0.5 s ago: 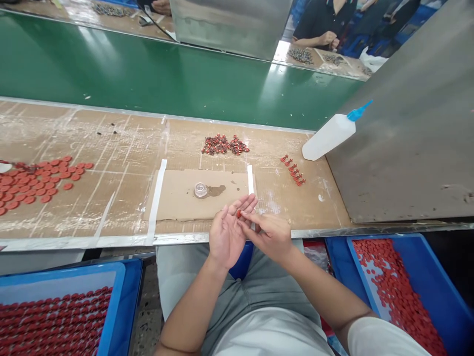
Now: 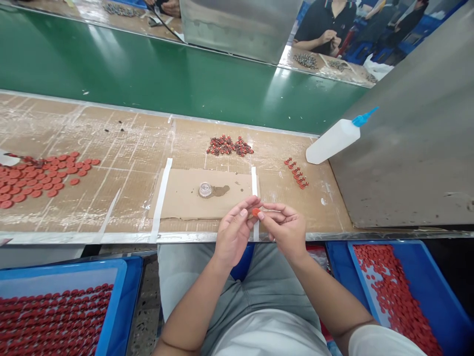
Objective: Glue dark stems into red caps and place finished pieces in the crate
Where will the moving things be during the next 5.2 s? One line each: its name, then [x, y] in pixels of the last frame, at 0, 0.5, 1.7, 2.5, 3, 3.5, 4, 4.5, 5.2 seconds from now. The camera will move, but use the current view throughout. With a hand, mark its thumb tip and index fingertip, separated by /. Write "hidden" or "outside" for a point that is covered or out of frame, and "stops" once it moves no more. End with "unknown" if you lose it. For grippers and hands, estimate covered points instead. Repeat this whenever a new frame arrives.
round red cap: [255, 212] [245, 206] [241, 201] [242, 203] [243, 204] [240, 211] [235, 207] [232, 205] [218, 200]
dark stem with red tip: hidden hidden [245, 147] [245, 167] [236, 166] [208, 175] [205, 178] [205, 180] [233, 170]
left hand: [246, 210]/[254, 199] [243, 208]/[243, 200] [241, 206]/[240, 196] [242, 207]/[241, 197] [244, 210]/[241, 198] [240, 217]/[240, 205] [234, 212]/[234, 202] [232, 211]/[232, 200] [217, 204]/[217, 195]
right hand: [261, 215]/[263, 208] [255, 213]/[257, 206] [247, 146]/[247, 147] [245, 171]/[242, 169] [235, 168]/[237, 163] [208, 180]/[209, 174] [208, 181]/[204, 178] [206, 183]/[204, 181] [233, 174]/[232, 169]

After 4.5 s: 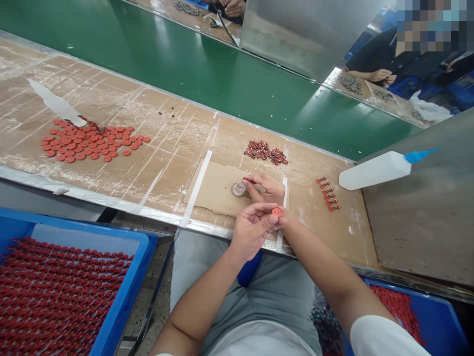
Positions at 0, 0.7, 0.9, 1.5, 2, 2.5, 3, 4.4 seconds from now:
round red cap: [276, 212] [263, 202] [260, 201] [260, 201] [259, 201] [258, 201] [259, 202] [275, 212]
dark stem with red tip: [245, 180] [282, 177] [280, 192] [271, 198] [268, 198] [268, 198] [267, 200] [284, 211]
left hand: [276, 217]/[275, 206] [262, 206]/[260, 197] [260, 205]/[259, 196] [259, 205]/[259, 197] [258, 203]/[258, 196] [259, 204]/[258, 196] [260, 206]/[257, 198] [275, 218]/[275, 214]
right hand: [246, 183]/[244, 181] [282, 181]/[280, 176] [279, 199]/[283, 191] [272, 206]/[279, 196] [269, 207]/[276, 197] [268, 207]/[275, 198] [268, 208]/[271, 198] [281, 214]/[287, 215]

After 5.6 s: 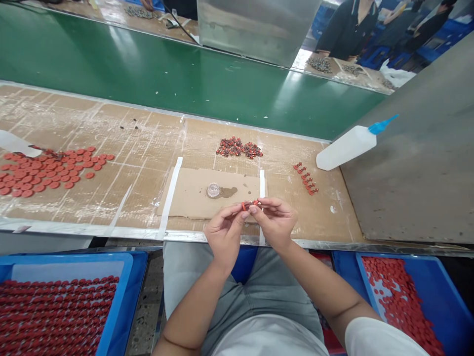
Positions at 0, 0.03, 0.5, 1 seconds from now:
round red cap: [245, 206] [245, 206] [244, 207] [249, 218]
dark stem with red tip: [253, 203] [253, 203] [253, 203] [257, 211]

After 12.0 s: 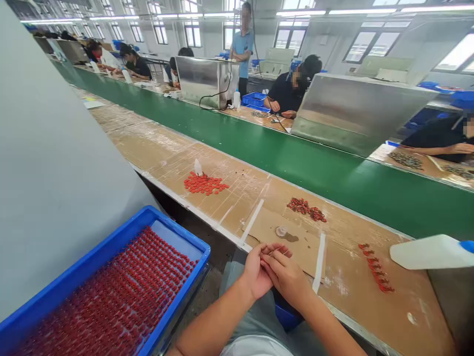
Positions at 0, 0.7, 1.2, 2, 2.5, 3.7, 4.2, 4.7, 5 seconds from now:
handful of red caps: [267, 253] [256, 224] [270, 212] hidden hidden hidden hidden hidden hidden
round red cap: hidden hidden [281, 205] [282, 208] [276, 205] [260, 214] [268, 226] stops
dark stem with red tip: hidden hidden hidden hidden hidden [313, 218] [289, 225] stops
left hand: [267, 244]/[278, 246] [257, 212]/[261, 211] [272, 201]/[275, 199] [281, 208]/[282, 206] [276, 206]/[276, 204] [258, 215]/[258, 210] [267, 228]/[266, 223] stops
right hand: [266, 264]/[260, 259] [263, 227]/[259, 219] [282, 207]/[281, 204] [286, 208]/[286, 205] [293, 203]/[293, 201] [313, 221]/[313, 219] [290, 230]/[291, 223] [289, 230]/[287, 224] [288, 230]/[286, 225]

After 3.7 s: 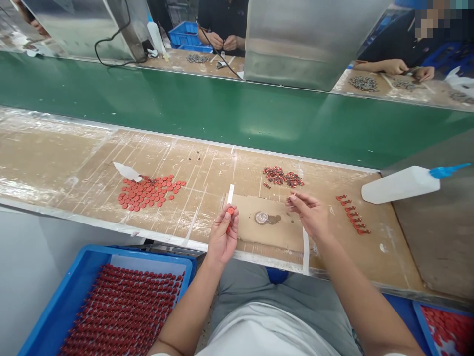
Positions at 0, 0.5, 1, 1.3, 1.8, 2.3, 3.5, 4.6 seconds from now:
round red cap: [230, 211] [244, 222] [243, 222] [243, 222] [257, 228] [261, 233] [258, 231] [273, 234]
dark stem with red tip: [292, 194] [268, 211] [266, 211] [266, 211] [283, 216] [273, 232] [266, 232] [279, 231]
left hand: [229, 214]/[227, 207] [244, 227]/[241, 219] [243, 226]/[241, 219] [242, 225]/[240, 218] [255, 231]/[255, 224] [259, 237]/[260, 230] [258, 237]/[256, 228] [273, 241]/[270, 238]
right hand: [293, 199]/[292, 193] [270, 216]/[269, 209] [268, 216]/[266, 211] [268, 216]/[265, 211] [288, 218]/[285, 212] [272, 240]/[275, 231] [267, 238]/[268, 233] [278, 238]/[281, 230]

